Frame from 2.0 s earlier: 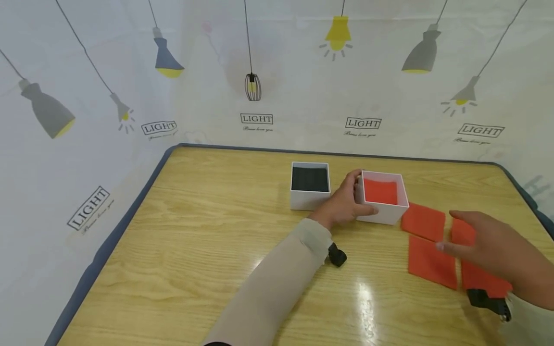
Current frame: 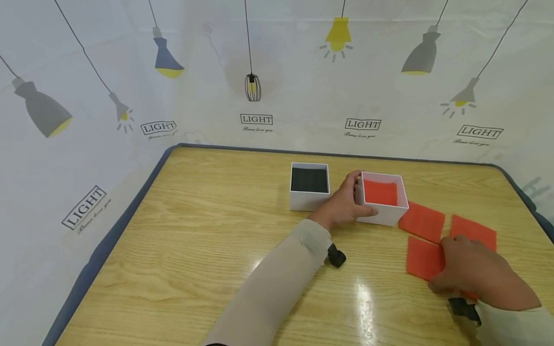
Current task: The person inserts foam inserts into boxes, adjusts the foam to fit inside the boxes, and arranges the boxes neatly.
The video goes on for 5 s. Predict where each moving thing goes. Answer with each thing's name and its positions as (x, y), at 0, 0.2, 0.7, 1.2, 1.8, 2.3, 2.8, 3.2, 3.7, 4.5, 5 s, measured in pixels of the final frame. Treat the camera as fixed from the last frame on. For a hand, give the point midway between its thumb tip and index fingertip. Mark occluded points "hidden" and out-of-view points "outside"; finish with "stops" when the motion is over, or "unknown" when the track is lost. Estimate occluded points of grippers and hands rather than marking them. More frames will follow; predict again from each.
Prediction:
red square foam sheet: hidden hidden hidden hidden (425, 234) (425, 224) (419, 213) (409, 194) (396, 182) (387, 187) (385, 187)

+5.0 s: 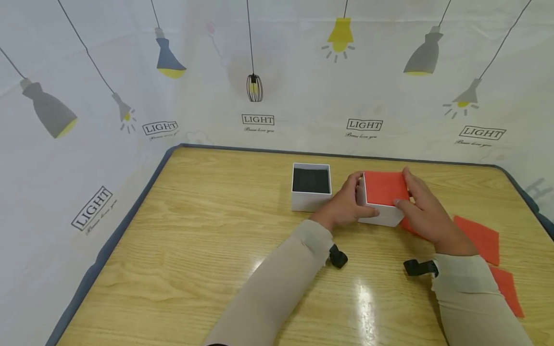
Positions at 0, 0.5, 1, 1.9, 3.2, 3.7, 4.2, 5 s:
right hand: (394, 179) (394, 178) (387, 187) (376, 198) (371, 199) (377, 205) (374, 207) (399, 187)

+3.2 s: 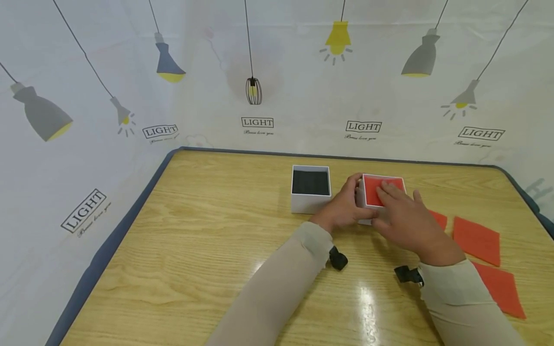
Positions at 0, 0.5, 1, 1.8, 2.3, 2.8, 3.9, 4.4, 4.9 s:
red square foam sheet: (438, 220) (438, 220) (438, 220) (438, 220) (438, 220) (429, 215) stops
right hand: (371, 201) (377, 206) (374, 208) (398, 187) (426, 191) (427, 218) (429, 228) stops

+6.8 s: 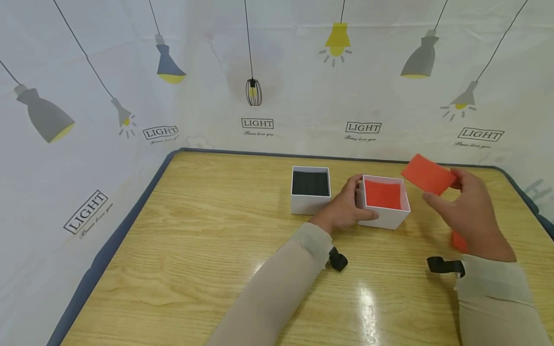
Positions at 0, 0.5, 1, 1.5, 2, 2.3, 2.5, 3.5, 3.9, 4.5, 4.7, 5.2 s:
red square foam sheet: (428, 175) (400, 184) (386, 191) stops
right hand: (430, 178) (405, 183) (393, 188) (390, 189) (384, 205) (379, 212) (378, 214) (372, 211) stops

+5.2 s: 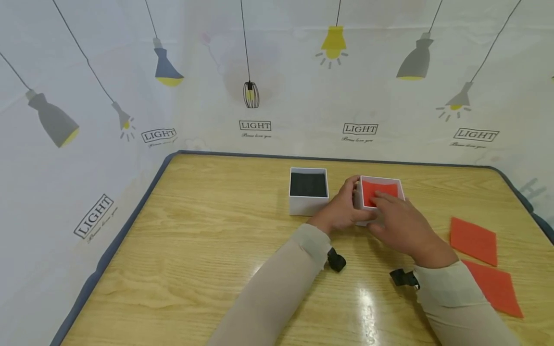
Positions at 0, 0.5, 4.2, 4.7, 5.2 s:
red square foam sheet: (493, 288) (493, 288) hidden hidden (486, 271)

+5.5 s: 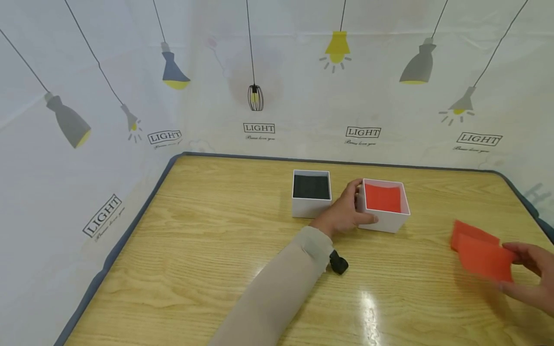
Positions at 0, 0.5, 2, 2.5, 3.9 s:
red square foam sheet: (485, 259) (468, 237) (410, 194) (401, 188) (385, 194)
right hand: (486, 255) (468, 229) (417, 194) (408, 187) (391, 190)

